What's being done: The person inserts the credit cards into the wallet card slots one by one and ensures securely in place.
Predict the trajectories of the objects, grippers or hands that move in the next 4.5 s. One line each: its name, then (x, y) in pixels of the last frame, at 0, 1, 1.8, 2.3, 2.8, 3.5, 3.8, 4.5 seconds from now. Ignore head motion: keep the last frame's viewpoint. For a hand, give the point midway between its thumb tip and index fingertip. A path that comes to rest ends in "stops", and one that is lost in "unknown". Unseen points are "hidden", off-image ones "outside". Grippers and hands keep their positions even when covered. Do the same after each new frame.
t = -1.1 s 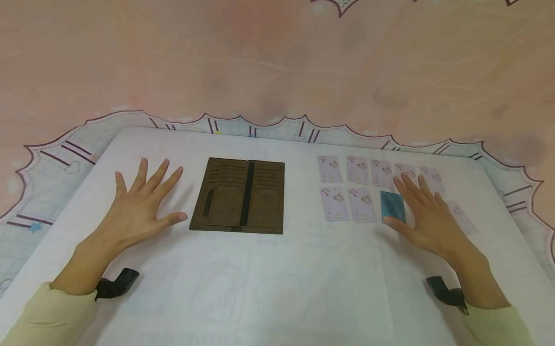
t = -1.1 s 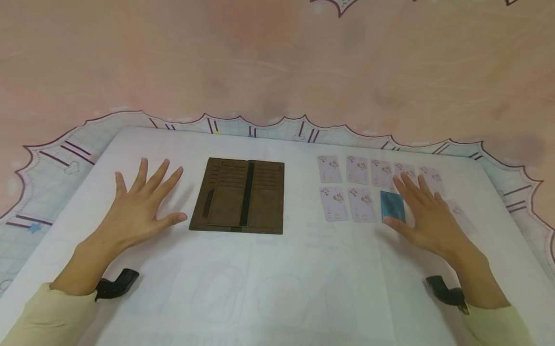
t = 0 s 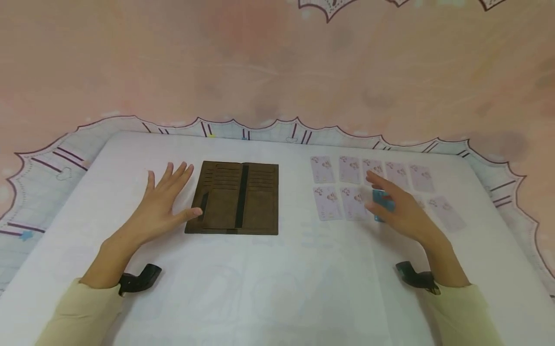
pale pink patterned card: (327, 203) (327, 203) (331, 202) (328, 194) (315, 186) (275, 178) (259, 171) (233, 163)
left hand: (194, 190) (207, 205) stops
right hand: (360, 189) (322, 196) (319, 200) (318, 192) (313, 174) (276, 164) (264, 159) (239, 151)

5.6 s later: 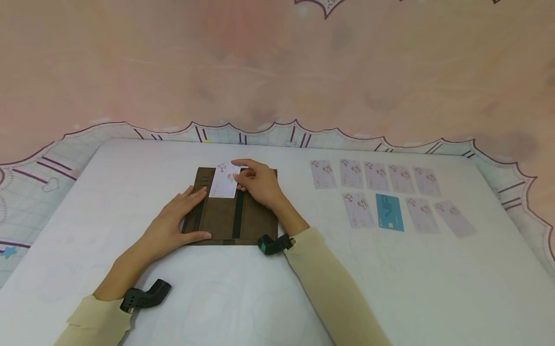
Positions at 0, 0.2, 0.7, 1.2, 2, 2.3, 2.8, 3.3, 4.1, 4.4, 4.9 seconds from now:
pale pink patterned card: (225, 180) (224, 181) (222, 188) (221, 191) (221, 194) stops
right hand: (228, 169) (225, 172) (223, 178) (222, 184) (221, 190) (221, 192) (220, 194) (219, 195) (220, 197) (220, 197) (230, 184)

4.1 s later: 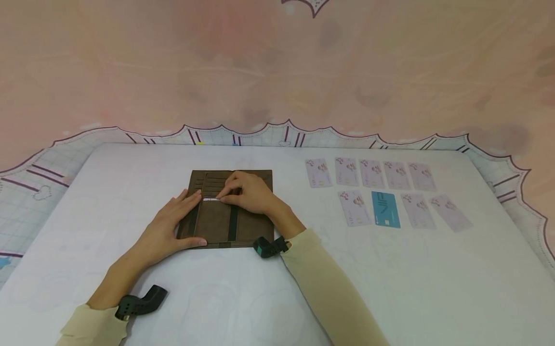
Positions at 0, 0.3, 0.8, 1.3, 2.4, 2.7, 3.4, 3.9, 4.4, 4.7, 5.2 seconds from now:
pale pink patterned card: (317, 173) (317, 173) (317, 173) (317, 173) (317, 173) (319, 173) (323, 173) (323, 170) (325, 167) (319, 162) (295, 156)
right hand: (214, 199) (215, 199) (224, 186) (273, 167) (309, 170) (311, 171) (313, 171) (313, 167) (320, 155) (318, 149) (295, 145)

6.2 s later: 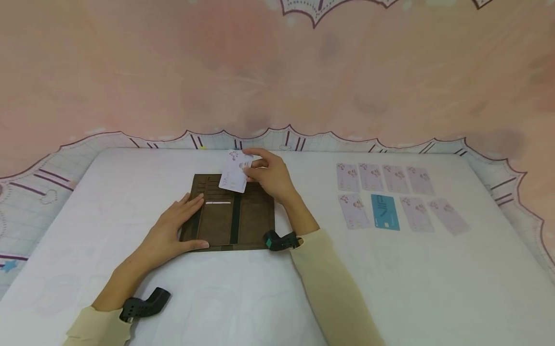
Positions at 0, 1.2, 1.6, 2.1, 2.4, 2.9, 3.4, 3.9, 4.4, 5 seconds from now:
pale pink patterned card: (236, 171) (223, 180) (222, 182) (221, 185) (220, 188) (219, 191) (218, 192) (218, 193) stops
right hand: (239, 160) (225, 169) (224, 173) (222, 176) (221, 178) (220, 183) (219, 186) (219, 189) (219, 192) (219, 194)

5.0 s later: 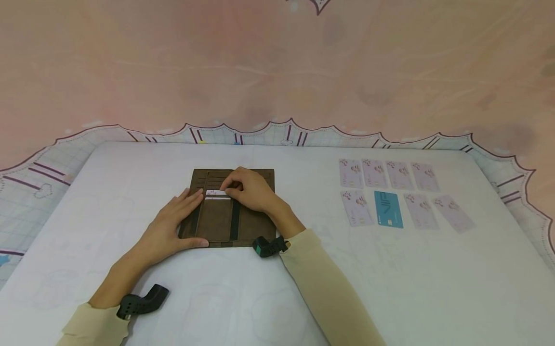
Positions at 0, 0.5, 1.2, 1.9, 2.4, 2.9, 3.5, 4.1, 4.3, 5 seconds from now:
pale pink patterned card: (356, 208) (356, 208) (356, 208) (356, 208) (356, 208) (356, 208) (356, 208) (359, 206) (359, 202) (339, 187)
right hand: (219, 189) (220, 190) (230, 176) (319, 177) (346, 196) (349, 203) (350, 207) (351, 203) (351, 199) (334, 174)

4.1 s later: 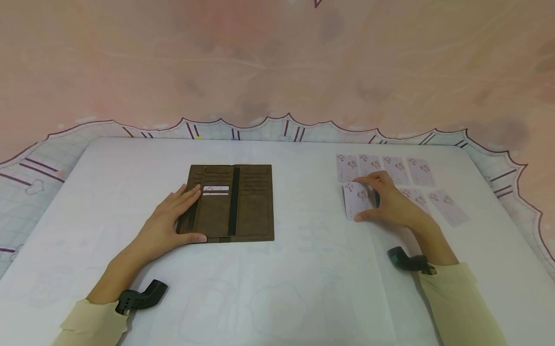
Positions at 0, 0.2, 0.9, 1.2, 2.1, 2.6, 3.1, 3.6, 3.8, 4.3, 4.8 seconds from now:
pale pink patterned card: (356, 201) (356, 197) (336, 182) (321, 178) (264, 168) (239, 161) (229, 159) (222, 165) (222, 165) (220, 170) (219, 171)
right hand: (348, 198) (349, 194) (332, 169) (316, 164) (265, 154) (242, 148) (235, 149) (228, 155) (228, 156) (226, 158) (224, 161)

